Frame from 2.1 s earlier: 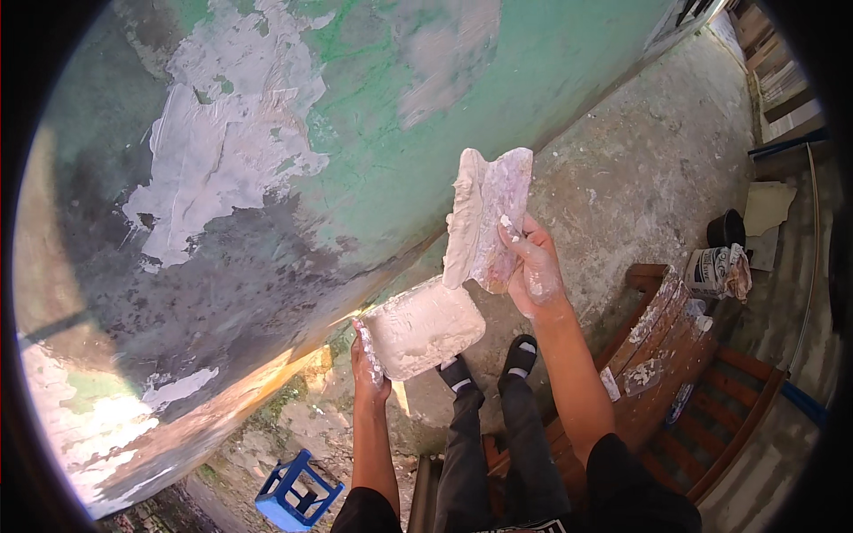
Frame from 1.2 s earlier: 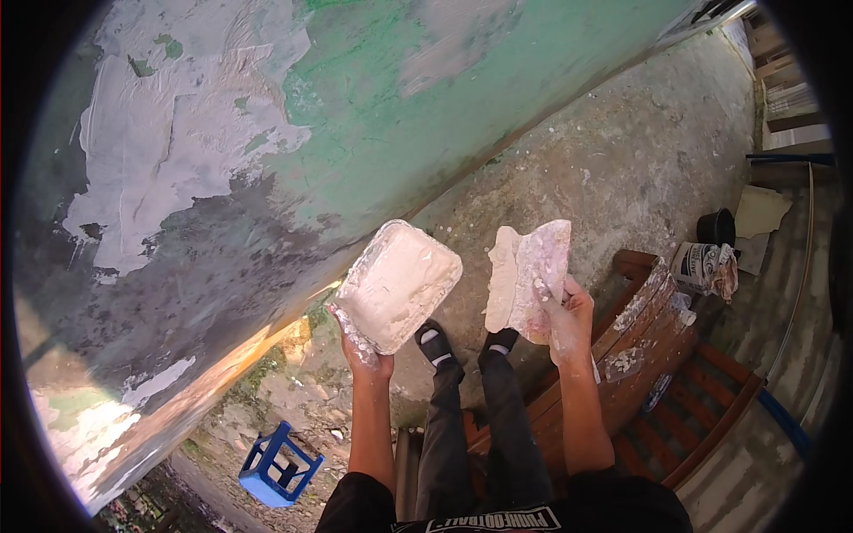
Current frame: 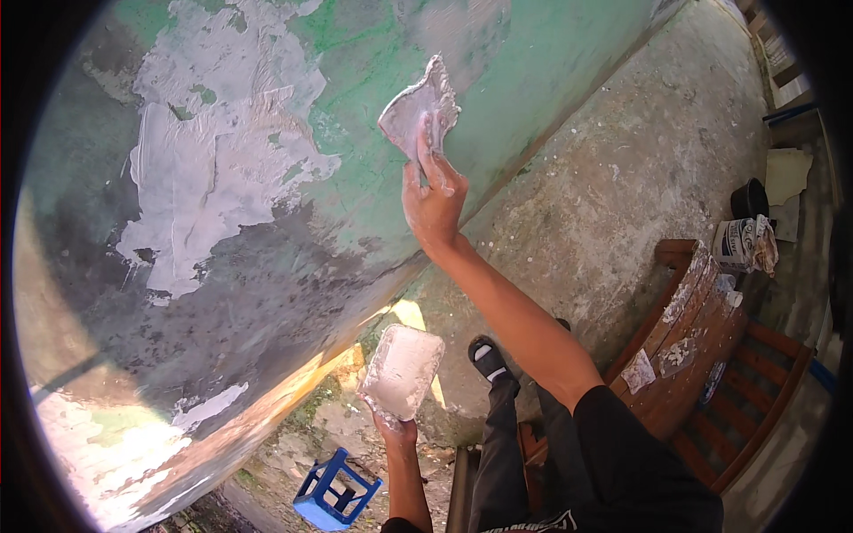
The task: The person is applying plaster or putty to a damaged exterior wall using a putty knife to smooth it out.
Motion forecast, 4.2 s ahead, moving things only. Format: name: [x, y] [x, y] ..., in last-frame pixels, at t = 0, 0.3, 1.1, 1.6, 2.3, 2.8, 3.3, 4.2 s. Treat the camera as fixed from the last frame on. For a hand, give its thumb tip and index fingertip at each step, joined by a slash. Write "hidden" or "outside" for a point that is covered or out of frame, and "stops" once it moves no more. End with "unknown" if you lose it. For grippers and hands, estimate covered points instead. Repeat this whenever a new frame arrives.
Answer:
wide plaster-coated putty scraper: [421, 115] [363, 215] [405, 71] [422, 41] [332, 159] [404, 135] [440, 155] [380, 223]
right hand: [410, 174]/[417, 127] [393, 247]/[383, 210] [404, 143]/[412, 86] [417, 124]/[429, 56] [354, 213]/[347, 162] [400, 195]/[404, 146] [428, 196]/[438, 163] [395, 254]/[392, 217]

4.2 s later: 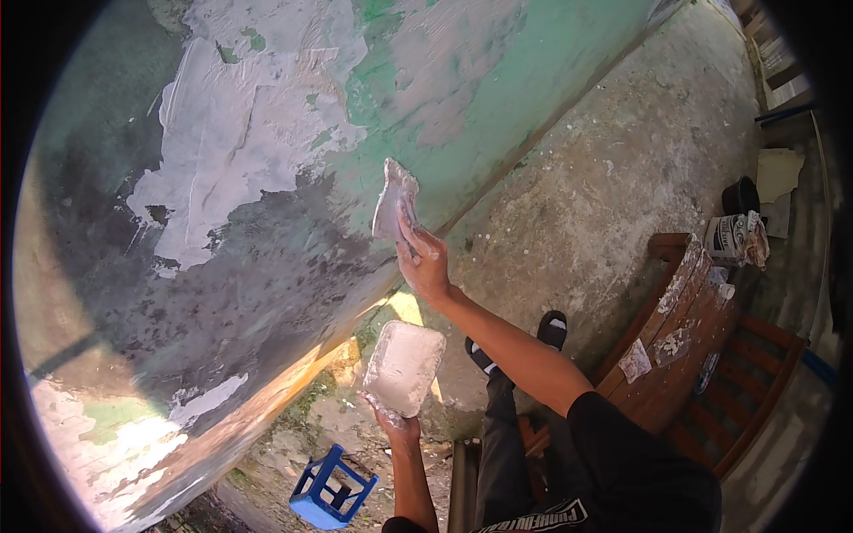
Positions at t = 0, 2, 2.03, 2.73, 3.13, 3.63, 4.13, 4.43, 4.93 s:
wide plaster-coated putty scraper: [395, 204] [422, 470] [416, 491] outside outside outside outside outside outside
rectangular plastic tray of plaster: [404, 368] [442, 432] [444, 440] [439, 488] [441, 508] [411, 529] [387, 518] [365, 516] [397, 516]
left hand: [367, 395]/[382, 372] [333, 436]/[385, 410] [332, 440]/[386, 413] [313, 482]/[380, 458] [305, 500]/[373, 468] [265, 508]/[339, 486] [255, 500]/[315, 471] [248, 497]/[306, 476] [268, 490]/[322, 475]
right hand: [408, 235]/[408, 197] [496, 484]/[461, 458] [499, 497]/[457, 476] outside outside outside outside outside outside

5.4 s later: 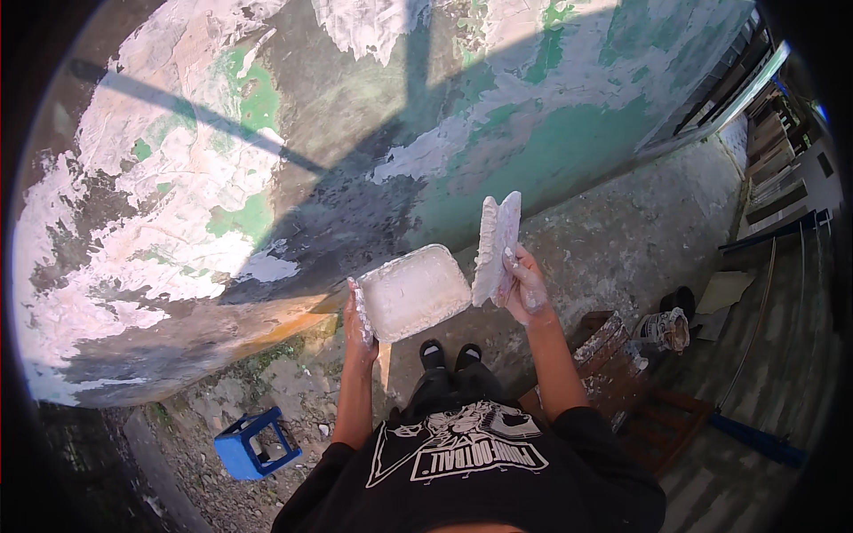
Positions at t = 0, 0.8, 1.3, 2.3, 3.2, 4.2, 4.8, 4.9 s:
wide plaster-coated putty scraper: [498, 248] [430, 206] [443, 206] [440, 197] [423, 197] [429, 203] [435, 223] [455, 209]
rectangular plastic tray of plaster: [414, 293] [363, 329] [356, 324] [365, 322] [375, 330] [377, 334] stops
left hand: [353, 283]/[378, 280] [329, 331]/[342, 324] [330, 326]/[335, 320] [334, 321]/[346, 316] [344, 329]/[356, 322] [348, 333]/[355, 326] [358, 334]/[361, 328] [354, 338]/[358, 332]
right hand: [507, 254]/[492, 240] [425, 225]/[431, 209] [429, 230]/[443, 212] [429, 222]/[443, 200] [425, 220]/[436, 198] [432, 222]/[440, 201] [433, 241]/[442, 222] [446, 227]/[459, 209]

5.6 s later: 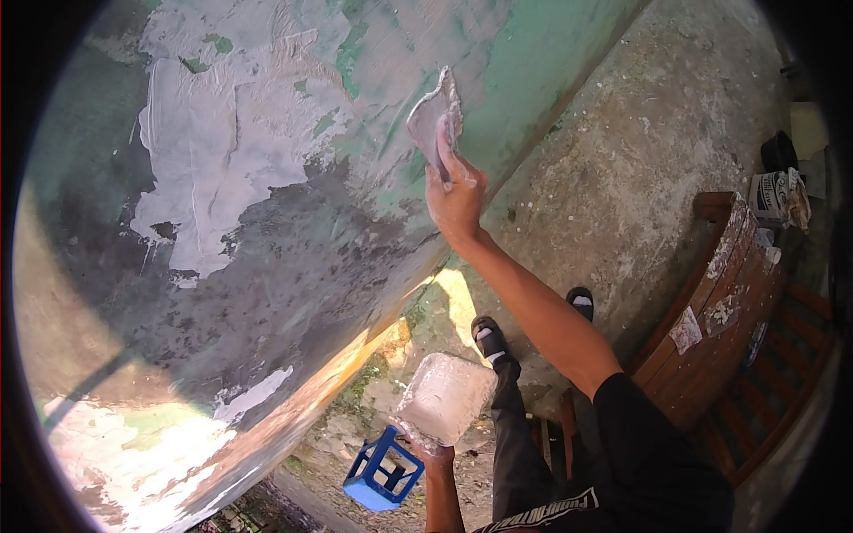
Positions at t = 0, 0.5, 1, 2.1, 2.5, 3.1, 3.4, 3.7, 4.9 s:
wide plaster-coated putty scraper: [436, 123] [461, 102] [450, 127] [491, 105] [421, 191] [414, 214] [475, 141] [421, 231] [410, 246]
rectangular plastic tray of plaster: [446, 398] [450, 400] hidden [477, 389] [471, 388] [446, 400] [446, 402] [438, 401] [429, 399]
right hand: [437, 162]/[445, 122] [454, 149]/[471, 109] [450, 174]/[457, 131] [495, 140]/[498, 111] [457, 214]/[441, 183] [429, 241]/[423, 207] [473, 170]/[478, 140] [444, 248]/[431, 221] [431, 264]/[422, 237]

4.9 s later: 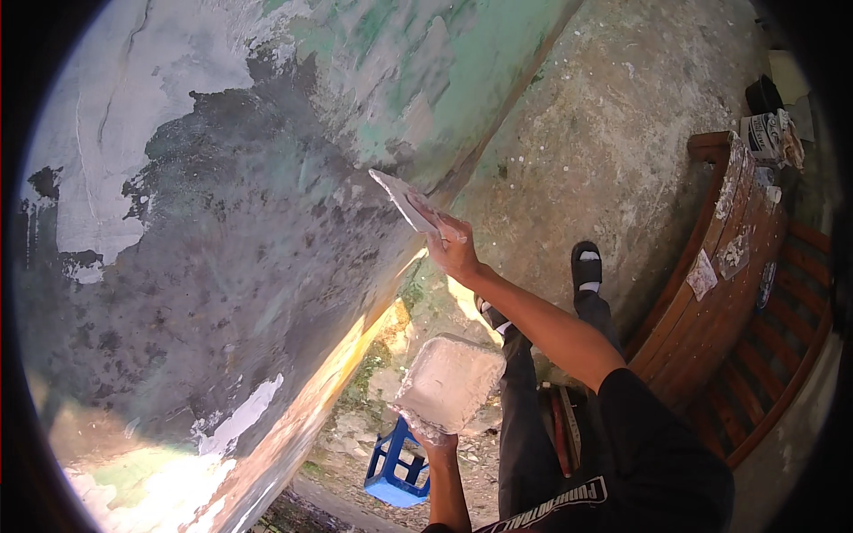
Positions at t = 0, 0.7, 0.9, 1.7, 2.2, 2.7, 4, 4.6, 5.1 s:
wide plaster-coated putty scraper: [407, 203] [441, 166] [380, 155] [372, 244] [406, 204] [418, 135] [448, 138] [779, 234] hidden
rectangular plastic tray of plaster: [449, 384] [456, 379] [459, 377] [461, 387] [470, 391] [481, 398] [520, 343] [633, 317] [734, 456]
left hand: [402, 411]/[415, 384] [414, 403]/[419, 380] [413, 403]/[423, 379] [409, 412]/[423, 388] [422, 418]/[435, 394] [488, 415]/[445, 403] [527, 371]/[478, 357] [511, 344]/[546, 299] outside/[628, 426]
right hand: [434, 223]/[421, 189] [445, 201]/[438, 167] [400, 195]/[393, 152] [420, 259]/[392, 230] [434, 227]/[417, 195] [429, 175]/[432, 133] [481, 170]/[471, 132] [811, 262]/[797, 183] unknown

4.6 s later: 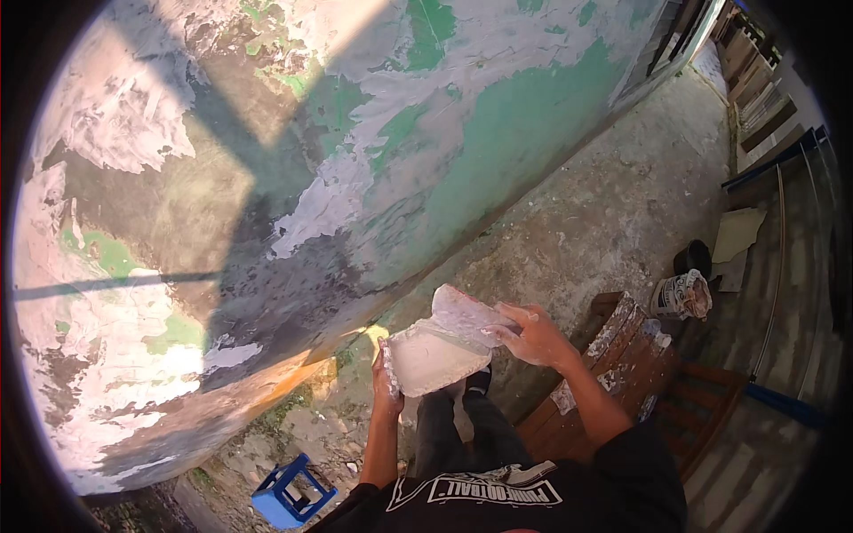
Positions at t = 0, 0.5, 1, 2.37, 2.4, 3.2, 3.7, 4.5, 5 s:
wide plaster-coated putty scraper: [467, 317] [406, 390] [398, 398] [487, 275] [495, 272] [515, 152] [476, 170] [467, 167] [458, 153]
rectangular plastic tray of plaster: [436, 357] [427, 369] [409, 372] [415, 337] [421, 333] [438, 316] [429, 346] [427, 353] [422, 348]
left hand: [380, 345]/[400, 339] [354, 344]/[390, 342] [339, 346]/[371, 346] [344, 317]/[372, 315] [349, 313]/[375, 312] [395, 318]/[410, 308] [391, 356]/[406, 344] [387, 360]/[402, 349] [383, 355]/[397, 346]
right hand: [493, 331]/[494, 304] [453, 379]/[428, 365] [440, 393]/[417, 376] [501, 295]/[491, 264] [509, 290]/[499, 260] [516, 169]/[520, 158] [479, 189]/[483, 173] [463, 193]/[470, 170] [451, 180]/[463, 155]

